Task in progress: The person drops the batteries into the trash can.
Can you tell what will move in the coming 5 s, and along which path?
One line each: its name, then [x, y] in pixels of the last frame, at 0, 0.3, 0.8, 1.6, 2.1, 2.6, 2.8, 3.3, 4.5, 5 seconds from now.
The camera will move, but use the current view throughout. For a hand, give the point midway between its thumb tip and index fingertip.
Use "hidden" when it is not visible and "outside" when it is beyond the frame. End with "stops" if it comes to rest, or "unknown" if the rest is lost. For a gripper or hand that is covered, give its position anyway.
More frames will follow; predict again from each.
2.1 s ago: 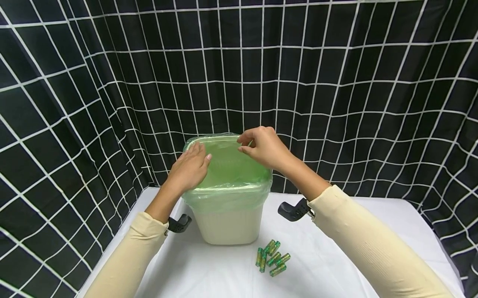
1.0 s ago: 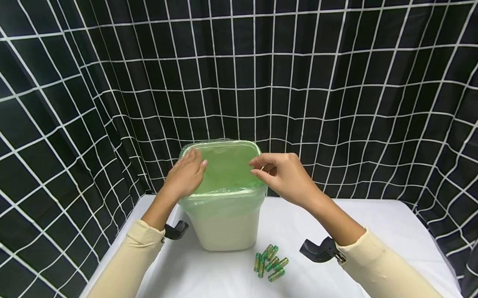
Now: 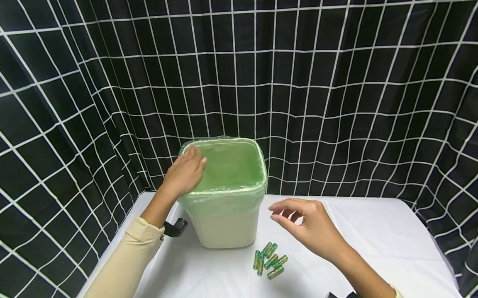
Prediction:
green and gold battery: [280, 262] [280, 262] [280, 262] [280, 262] [280, 262] [281, 260] [280, 261] [281, 263] [283, 252] [279, 240]
right hand: [279, 209] [282, 220] [286, 233] [289, 245] [289, 248] [288, 249] [288, 250] [288, 252] [290, 244] [286, 233]

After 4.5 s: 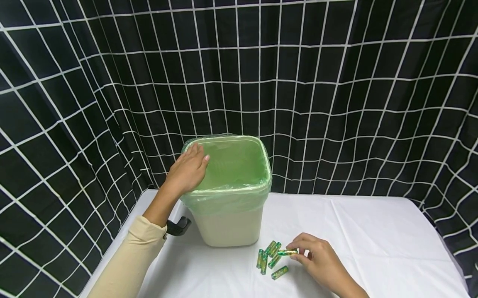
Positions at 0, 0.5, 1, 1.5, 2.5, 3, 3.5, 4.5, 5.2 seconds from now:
green and gold battery: [288, 252] [283, 240] [276, 221] [265, 204] [246, 171] [240, 168] hidden hidden hidden
right hand: [295, 244] [291, 233] [284, 216] [275, 200] [256, 171] [251, 168] [247, 166] [262, 172] [280, 190]

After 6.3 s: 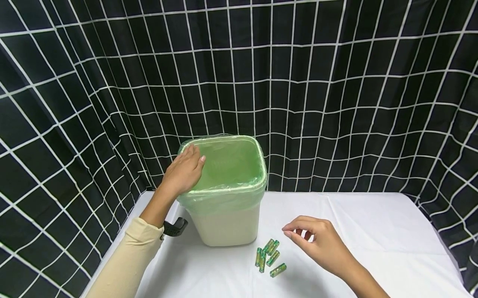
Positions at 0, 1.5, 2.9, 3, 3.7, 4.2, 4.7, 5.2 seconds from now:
green and gold battery: [278, 270] [278, 270] [279, 273] [279, 273] [278, 264] [277, 255] [272, 248] [265, 239]
right hand: [290, 225] [287, 250] [285, 262] [285, 262] [285, 255] [284, 247] [279, 241] [275, 233]

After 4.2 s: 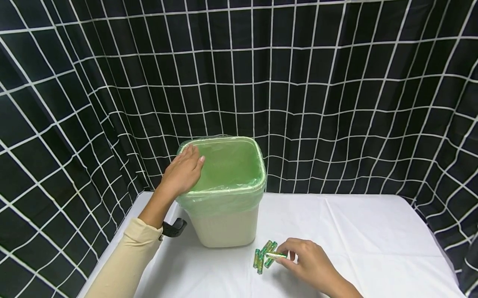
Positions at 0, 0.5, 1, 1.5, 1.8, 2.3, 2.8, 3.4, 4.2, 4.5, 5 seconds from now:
green and gold battery: [276, 256] [272, 249] [265, 240] [257, 231] [251, 226] [242, 215] [238, 199] [234, 180] [227, 169] hidden hidden
right hand: [283, 248] [278, 242] [274, 234] [267, 225] [260, 220] [253, 209] [250, 195] [246, 179] [238, 168] [239, 167] [248, 171]

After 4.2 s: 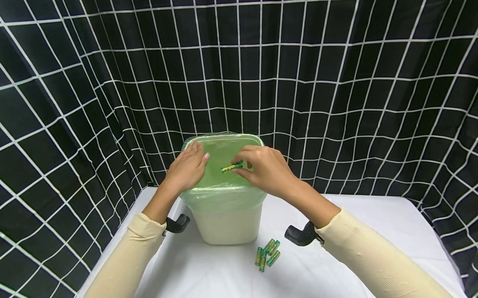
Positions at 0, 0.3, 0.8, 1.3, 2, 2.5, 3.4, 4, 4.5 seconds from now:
right hand: [244, 166] [244, 165] [254, 169] [264, 177] [272, 201] [279, 217] [282, 235] [282, 242] [282, 246]

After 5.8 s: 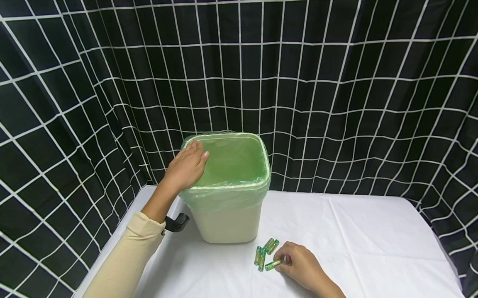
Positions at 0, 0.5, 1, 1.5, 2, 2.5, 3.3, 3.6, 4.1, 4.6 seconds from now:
green and gold battery: [273, 265] [273, 266] [274, 264] [278, 256] [279, 249] [275, 242] [269, 219] [267, 212] [254, 202] [243, 182]
right hand: [281, 253] [282, 256] [281, 255] [283, 245] [284, 239] [282, 234] [276, 213] [273, 207] [260, 195] [250, 178]

